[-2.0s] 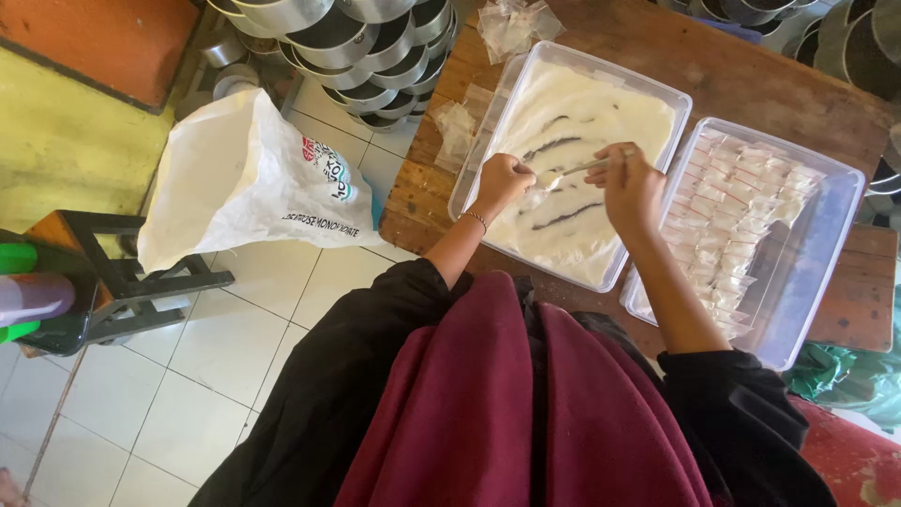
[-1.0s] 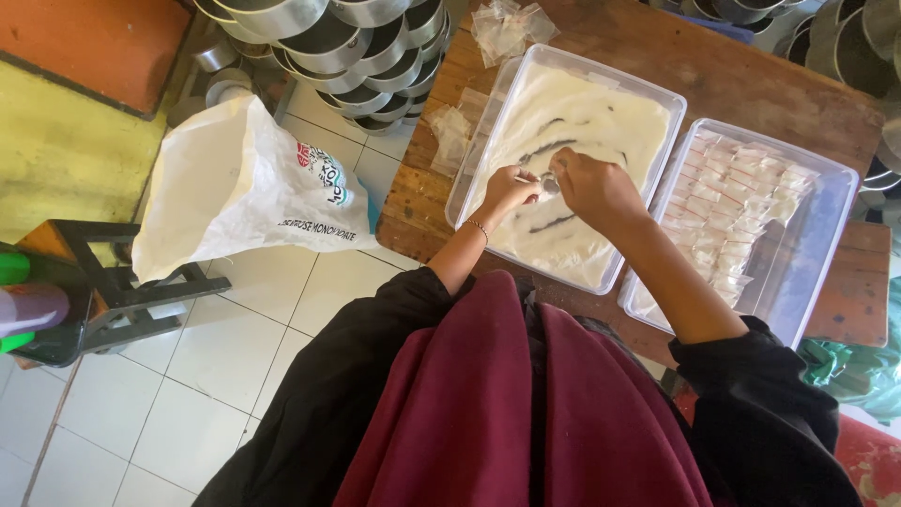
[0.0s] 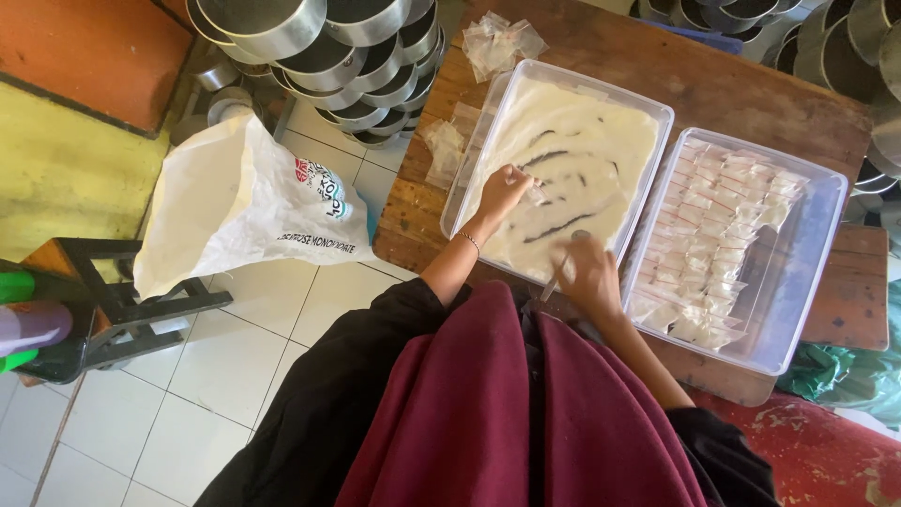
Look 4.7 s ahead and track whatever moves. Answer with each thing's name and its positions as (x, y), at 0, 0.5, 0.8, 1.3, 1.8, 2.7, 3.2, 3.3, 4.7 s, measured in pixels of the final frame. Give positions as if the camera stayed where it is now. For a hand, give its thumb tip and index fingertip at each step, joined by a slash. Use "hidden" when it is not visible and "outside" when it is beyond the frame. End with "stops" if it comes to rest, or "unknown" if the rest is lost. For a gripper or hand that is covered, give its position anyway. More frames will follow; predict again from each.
small clear zip bag: (532, 190) (540, 201) (539, 202) (543, 203) (546, 204) (575, 200) (653, 219) (676, 223) (735, 220)
left hand: (533, 178)/(527, 183) (537, 188)/(535, 184) (538, 189)/(537, 189) (542, 189)/(545, 190) (548, 185)/(547, 187) (574, 181)/(570, 185) (654, 199)/(649, 199) (669, 208)/(665, 206) (706, 215)/(709, 207)
right hand: (546, 264)/(557, 249) (555, 196)/(555, 195) (554, 189)/(553, 190) (557, 190)/(558, 192) (558, 187)/(557, 190) (590, 193)/(587, 194) (663, 226)/(661, 222) (685, 235)/(683, 229) (721, 224)/(765, 225)

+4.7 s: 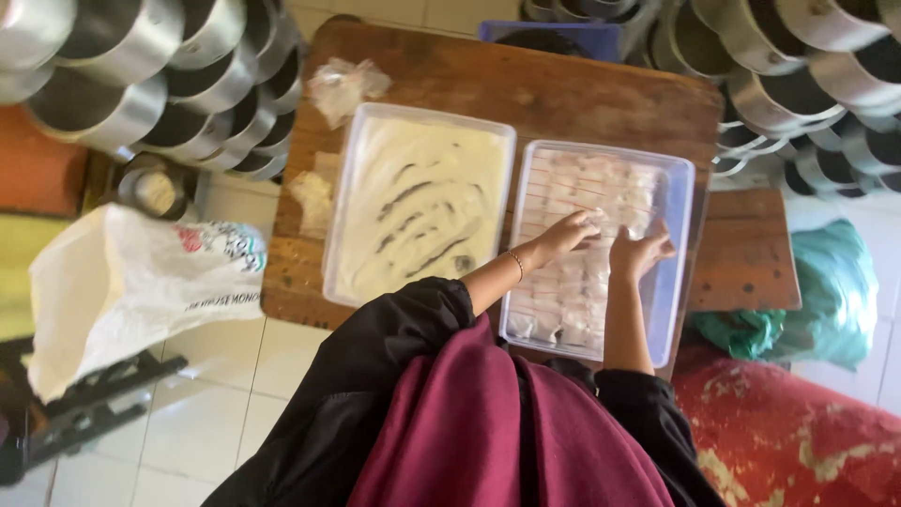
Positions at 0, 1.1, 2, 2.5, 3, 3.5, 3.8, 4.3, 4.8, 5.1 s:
small clear zip bag: hidden hidden (325, 241) (315, 266) (338, 274) (368, 285) (384, 290) (393, 296) stops
left hand: (596, 228)/(603, 216) (316, 284)/(319, 270) (309, 301)/(313, 289) (319, 285)/(323, 274) (341, 274)/(337, 263) (372, 280)/(368, 274) (388, 290)/(382, 287) (401, 290)/(398, 291) (390, 305)/(388, 291) (393, 297)/(394, 297)
right hand: (625, 227)/(665, 221) (322, 274)/(307, 264) (328, 247)/(331, 238) (319, 259)/(319, 258) (327, 275)/(333, 266) (357, 289)/(365, 283) (382, 290)/(387, 286) (390, 293)/(393, 293) (391, 304)/(394, 301) (426, 329)/(413, 310)

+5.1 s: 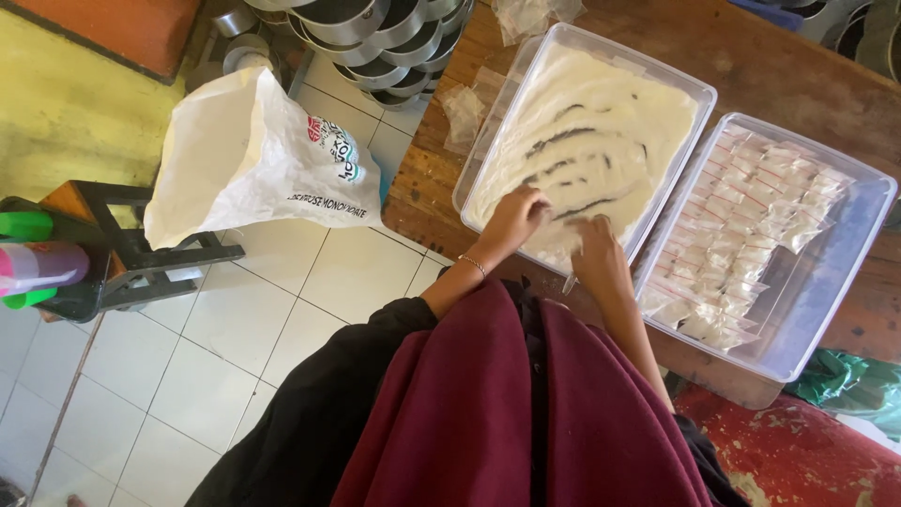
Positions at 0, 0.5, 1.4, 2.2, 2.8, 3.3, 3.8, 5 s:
metal spoon: (570, 280) (568, 264) (547, 221) (616, 202) (616, 184) (585, 162) (555, 157) (643, 172)
small clear zip bag: (543, 210) (498, 170) (500, 178) (524, 169) (536, 174) (547, 176) (545, 171) (544, 179)
left hand: (548, 209)/(549, 209) (506, 168)/(504, 165) (503, 175)/(501, 172) (524, 167)/(522, 166) (534, 167)/(535, 169) (546, 166)/(548, 163) (555, 168)/(546, 167) (550, 175)/(545, 165)
right hand: (579, 249)/(570, 227) (575, 261)/(574, 255) (571, 214)/(550, 219) (662, 198)/(633, 203) (667, 174)/(637, 183) (603, 146)/(588, 159) (551, 156)/(557, 158) (676, 163)/(674, 164)

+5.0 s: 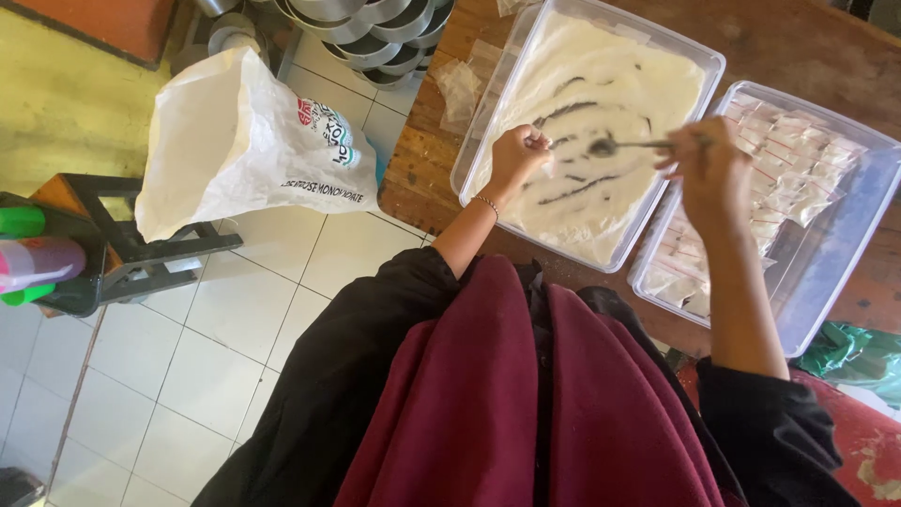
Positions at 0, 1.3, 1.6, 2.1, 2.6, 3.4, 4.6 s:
metal spoon: (648, 144) (621, 197) (624, 194) (613, 156) (564, 140) (564, 150) (578, 218)
left hand: (550, 152)/(545, 142) (531, 154)/(531, 151) (531, 156)/(528, 152) (545, 160)/(541, 155) (543, 157)/(539, 158) (549, 157)/(545, 162) (545, 136)/(542, 144)
right hand: (683, 133)/(680, 134) (681, 188)/(659, 196) (690, 183)/(666, 192) (666, 136)/(646, 147) (567, 131)/(577, 128) (566, 134)/(573, 130) (555, 167)/(563, 158)

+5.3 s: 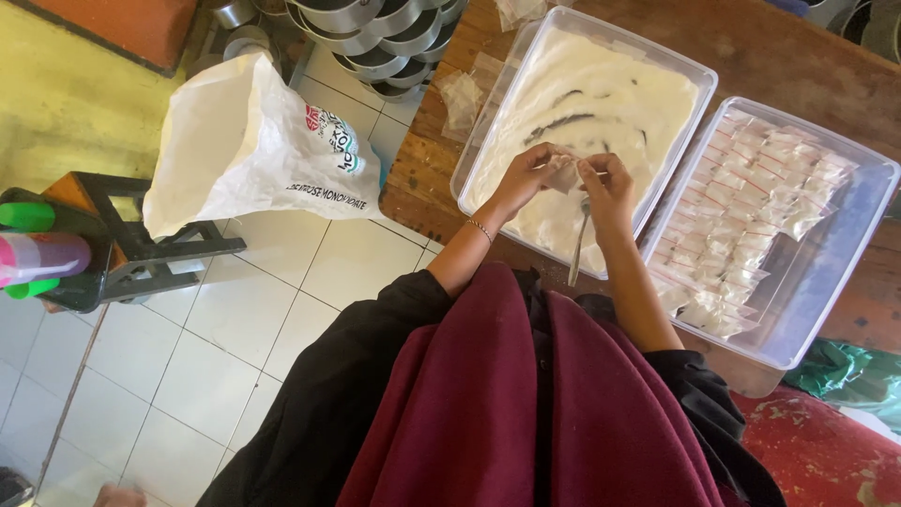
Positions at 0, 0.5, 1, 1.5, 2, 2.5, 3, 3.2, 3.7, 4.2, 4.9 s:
small clear zip bag: (563, 172) (576, 173) (613, 179) (703, 205) (758, 233) (767, 229) (792, 213) hidden hidden hidden hidden
left hand: (562, 160)/(571, 158) (574, 158)/(578, 158) (612, 164)/(613, 164) (707, 188)/(704, 189) (760, 215)/(753, 213) (753, 237)/(755, 215) (749, 208)/(751, 197) (690, 176)/(699, 166) (475, 176)/(480, 163) (423, 191)/(428, 176) (417, 188)/(423, 176)
right hand: (580, 164)/(582, 166) (591, 164)/(593, 162) (627, 169)/(623, 173) (724, 200)/(715, 200) (775, 235)/(772, 235) (782, 228)/(781, 228) (796, 217)/(834, 205) (742, 176)/(759, 158) (508, 161)/(501, 151) (457, 147)/(450, 119) (458, 128)/(455, 129)

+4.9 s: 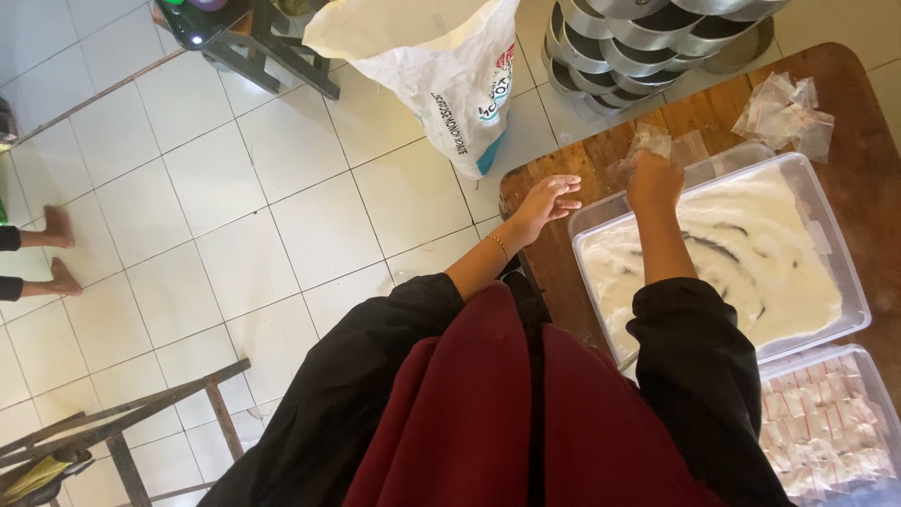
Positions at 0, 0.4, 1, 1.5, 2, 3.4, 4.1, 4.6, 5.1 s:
metal spoon: (629, 358) (629, 358) (629, 358) (629, 358) (629, 358) (629, 358) (684, 346) (695, 362) (684, 334)
small clear zip bag: (629, 163) (625, 179) (656, 226) (666, 273) (665, 288) (655, 285) (650, 255) (641, 249) (642, 249)
left hand: (564, 185)/(577, 179) (573, 190)/(585, 186) (645, 217)/(650, 216) (666, 267)/(661, 264) (664, 280)/(667, 280) (662, 281)/(668, 280) (650, 253)/(666, 251) (651, 240)/(656, 239) (652, 245)/(650, 244)
right hand: (639, 166)/(636, 165) (643, 183)/(640, 178) (675, 234)/(678, 224) (658, 280)/(677, 277) (678, 297)/(680, 292) (665, 316)/(679, 319) (675, 362)/(690, 353) (722, 373)/(716, 369) (713, 354)/(701, 344)

